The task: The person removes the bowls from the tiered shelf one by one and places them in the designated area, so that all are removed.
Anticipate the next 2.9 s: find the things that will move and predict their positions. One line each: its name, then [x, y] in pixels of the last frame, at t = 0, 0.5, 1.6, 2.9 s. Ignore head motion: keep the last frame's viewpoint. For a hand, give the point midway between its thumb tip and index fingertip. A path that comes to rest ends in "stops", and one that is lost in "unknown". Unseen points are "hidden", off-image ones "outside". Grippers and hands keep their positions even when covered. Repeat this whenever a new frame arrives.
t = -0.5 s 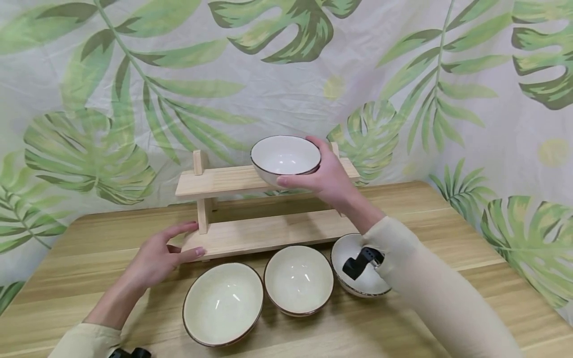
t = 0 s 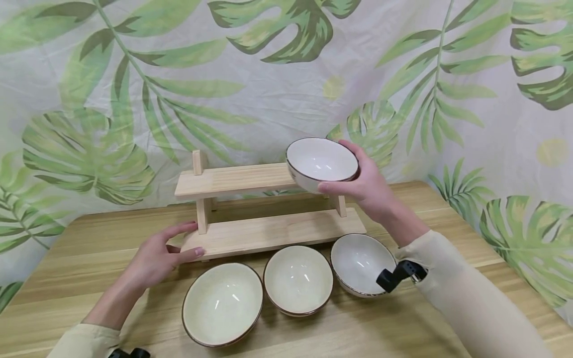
white bowl with brown rim: [321, 165] [351, 186] [404, 222] [411, 242]
right hand: [320, 163] [347, 183] [398, 219] [407, 237]

